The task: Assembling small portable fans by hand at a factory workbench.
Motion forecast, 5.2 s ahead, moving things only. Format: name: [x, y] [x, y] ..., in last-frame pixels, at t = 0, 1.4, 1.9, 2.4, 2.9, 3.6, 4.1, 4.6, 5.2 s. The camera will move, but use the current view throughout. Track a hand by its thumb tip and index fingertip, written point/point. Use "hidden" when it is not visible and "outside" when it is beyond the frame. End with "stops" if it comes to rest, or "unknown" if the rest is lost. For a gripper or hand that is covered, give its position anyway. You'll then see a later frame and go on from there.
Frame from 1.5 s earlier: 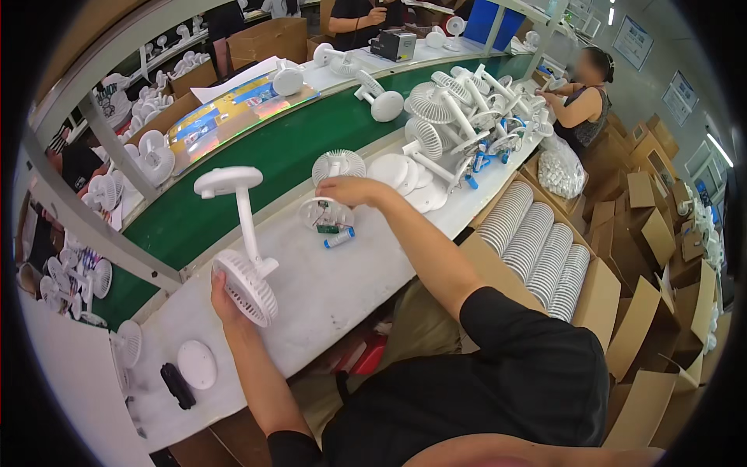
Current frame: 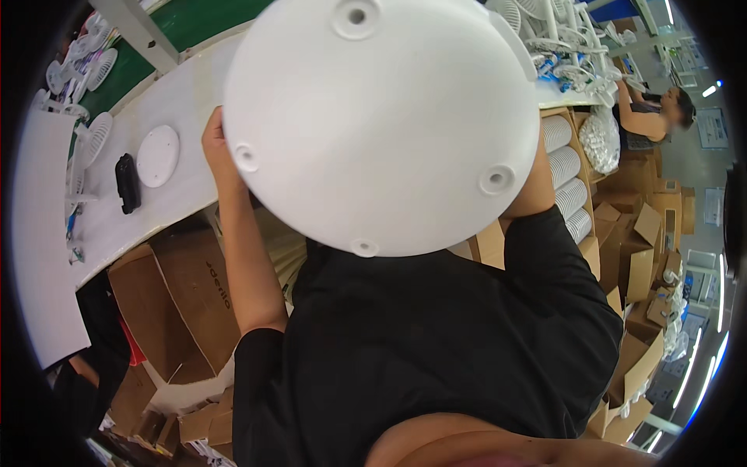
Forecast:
white desk fan with blue battery: [383, 128] [341, 91] [343, 59] [342, 75] [322, 86] [327, 80] [325, 92] [314, 82] [344, 70]
white oval base cover: [379, 123] [329, 91] [298, 63] [270, 89] [242, 119] [225, 97] [245, 111] [240, 114] [231, 110]
left hand: [248, 117]/[250, 110] [244, 120]/[249, 112] [240, 115]/[242, 107] [244, 88]/[257, 76] [221, 90]/[238, 87] [156, 102]/[171, 81] [230, 73]/[244, 78] [220, 76]/[229, 85] [184, 86]/[193, 81]
right hand: [353, 99]/[332, 48] [361, 90]/[358, 75] [331, 17]/[331, 12] [304, 78]/[308, 73] [268, 98]/[275, 95] [271, 75]/[272, 59] [275, 93]/[273, 83] [266, 89]/[271, 84] [318, 80]/[318, 74]

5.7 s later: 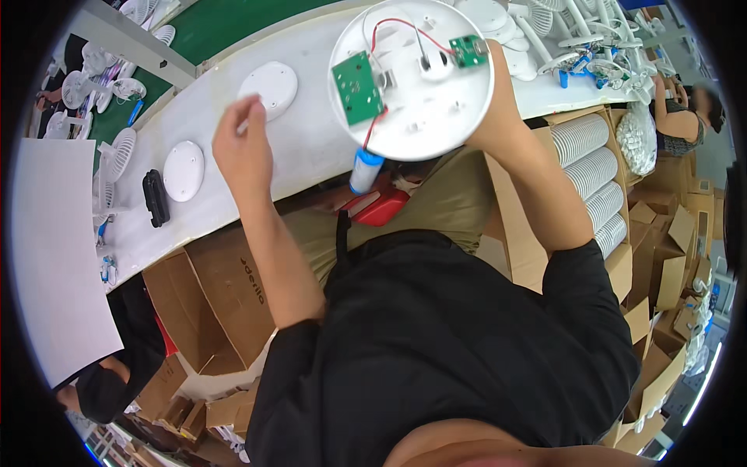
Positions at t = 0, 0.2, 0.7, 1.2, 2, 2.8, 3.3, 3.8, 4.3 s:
white desk fan with blue battery: [411, 79] [423, 112] [395, 190] [203, 301] [206, 314] [182, 286] [165, 313] [121, 237] [145, 175]
left hand: [259, 111]/[255, 102] [318, 166]/[320, 146] [401, 197]/[372, 147] [326, 210]/[280, 207] [230, 326]/[227, 317] [202, 313]/[197, 301] [179, 317]/[175, 309] [145, 224]/[148, 220] [156, 151]/[157, 160]
right hand: [413, 78]/[418, 55] [419, 89]/[431, 44] [394, 145]/[411, 50] [253, 180]/[221, 152] [321, 113]/[312, 118] [432, 2]/outside outside outside outside

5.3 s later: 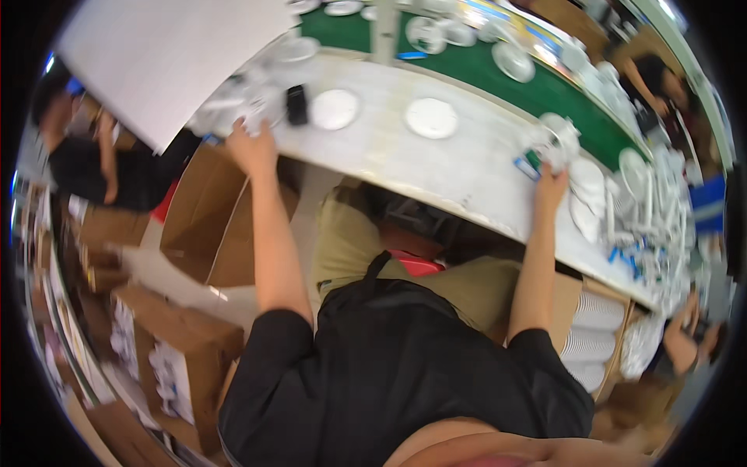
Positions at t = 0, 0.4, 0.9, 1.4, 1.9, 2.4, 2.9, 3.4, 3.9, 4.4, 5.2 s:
white desk fan with blue battery: [243, 107] [223, 109] stops
white desk fan with blue battery: [509, 54] [509, 54] [509, 54] [565, 116] [529, 132] [532, 149] [503, 102] [543, 234] [699, 293] [645, 310] [615, 293]
white desk fan with blue battery: [439, 34] [439, 34] [439, 34] [439, 34] [439, 34] [488, 135] [460, 97] [518, 156] [699, 314] [667, 303] [630, 279]
left hand: [273, 120]/[253, 118] [400, 139]/[414, 131] [411, 23]/[418, 21] [388, 26]/[393, 42] [406, 62]/[416, 31] [473, 146]/[485, 142] [460, 104]/[476, 93] [386, 89]/[417, 81] [457, 105]/[479, 106] [469, 88]/[489, 90] [493, 142]/[521, 148]
right hand: [551, 164]/[554, 162] [522, 201]/[528, 189] [521, 104]/[520, 88] [574, 120]/[572, 106] [554, 130]/[549, 112] [518, 145]/[513, 147] [467, 125]/[482, 123] [534, 193]/[533, 181] [695, 337]/[693, 327] [637, 358]/[652, 340] [608, 357]/[635, 326]

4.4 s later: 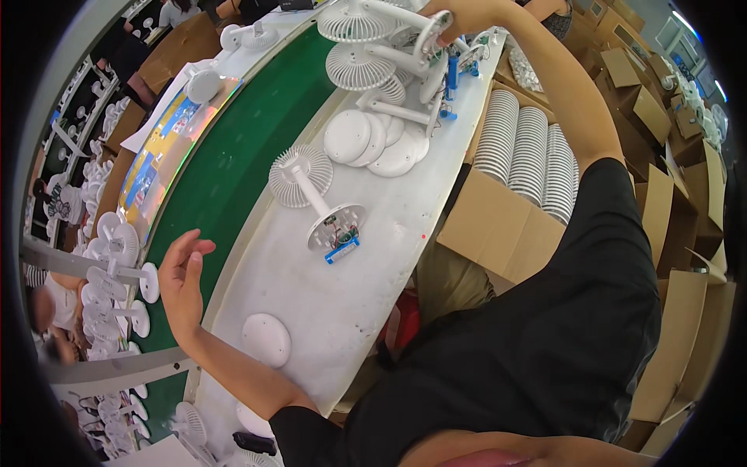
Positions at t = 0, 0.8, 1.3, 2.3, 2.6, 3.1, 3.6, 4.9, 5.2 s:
white desk fan with blue battery: [317, 201] [317, 201] [317, 201] [342, 255] [327, 253] [335, 240] [335, 214] [340, 240] [296, 328]
white desk fan with blue battery: [391, 47] [377, 81] [377, 79] hidden hidden hidden hidden hidden hidden
white desk fan with blue battery: [385, 21] [363, 67] [365, 73] hidden hidden hidden hidden hidden hidden
left hand: [198, 255]/[198, 234] [243, 238]/[245, 209] [230, 231]/[233, 200] [329, 270]/[306, 268] [308, 273]/[291, 270] [314, 268]/[305, 254] [315, 254]/[312, 240] [329, 280]/[305, 264] [301, 358]/[261, 357]
right hand: [437, 45]/[420, 31] [437, 77]/[407, 53] [400, 150]/[365, 123] [348, 229]/[327, 205] [317, 253]/[297, 233] [312, 228]/[293, 231] [398, 224]/[377, 207] [356, 226]/[344, 220] [282, 269]/[257, 254]

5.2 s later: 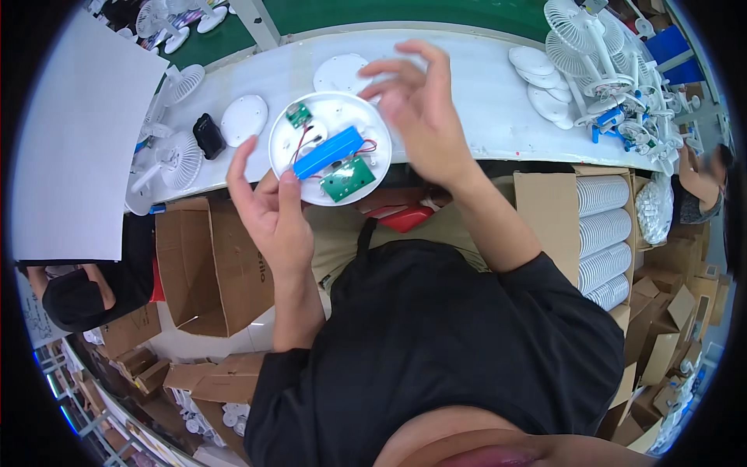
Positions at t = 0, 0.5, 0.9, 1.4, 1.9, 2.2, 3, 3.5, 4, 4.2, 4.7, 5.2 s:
white oval base cover: [342, 74] [342, 77] [520, 99] [472, 128] [414, 96] [414, 107] [414, 168] [404, 177] [381, 164] [358, 151] [382, 203] [386, 250]
white desk fan with blue battery: [330, 148] [247, 184] [239, 117] [401, 102] [395, 82] [398, 95] [405, 132] [395, 139] [387, 119] [394, 110] [459, 160] [455, 178]
left hand: [301, 178]/[274, 141] [208, 226]/[183, 190] [200, 166]/[173, 130] [350, 143]/[327, 96] [358, 159]/[338, 107] [384, 182]/[355, 121] [378, 215]/[346, 159] [365, 218]/[338, 165] [299, 168]/[336, 149] [268, 122]/[314, 123] [236, 141]/[333, 117] [301, 182]/[372, 182]
right hand: [378, 99]/[372, 70] [354, 84]/[368, 57] [483, 105]/[473, 57] [474, 137]/[485, 81] [458, 124]/[465, 79] [456, 137]/[462, 84] [432, 183]/[417, 137] [416, 198]/[414, 141] [379, 190]/[373, 148] [386, 197]/[378, 155] [383, 221]/[355, 144] [382, 249]/[341, 172]

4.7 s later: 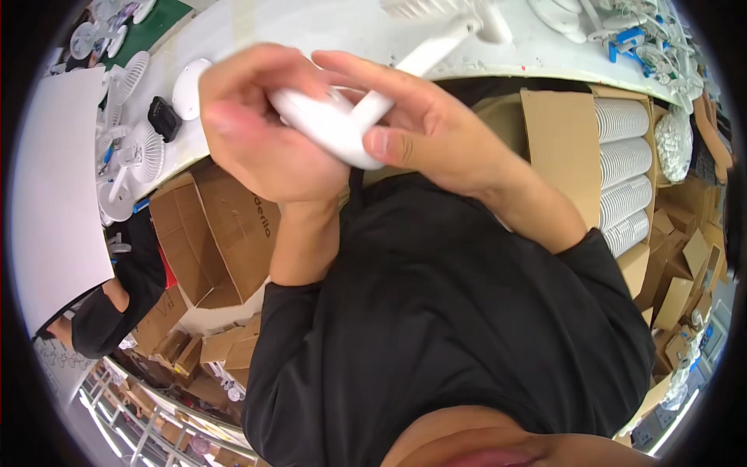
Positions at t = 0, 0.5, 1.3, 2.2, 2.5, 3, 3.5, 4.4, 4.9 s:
white oval base cover: [327, 135] [348, 181] [336, 189] [310, 20] outside outside outside outside hidden
white desk fan with blue battery: [409, 68] [418, 87] [433, 92] outside outside outside outside outside hidden
white desk fan with front grille: hidden hidden hidden hidden outside outside outside outside [367, 34]
left hand: [180, 109]/[283, 51] [248, 130]/[339, 110] [200, 144]/[319, 104] [256, 34]/[276, 23] [268, 71]/[269, 66] [281, 76]/[282, 73] [283, 75]/[284, 72] [281, 9]/outside [307, 35]/outside
right hand: [360, 149]/[319, 72] [363, 179]/[314, 104] [359, 216]/[320, 71] [357, 60]/[338, 22] outside outside outside [445, 9]/outside [361, 15]/outside

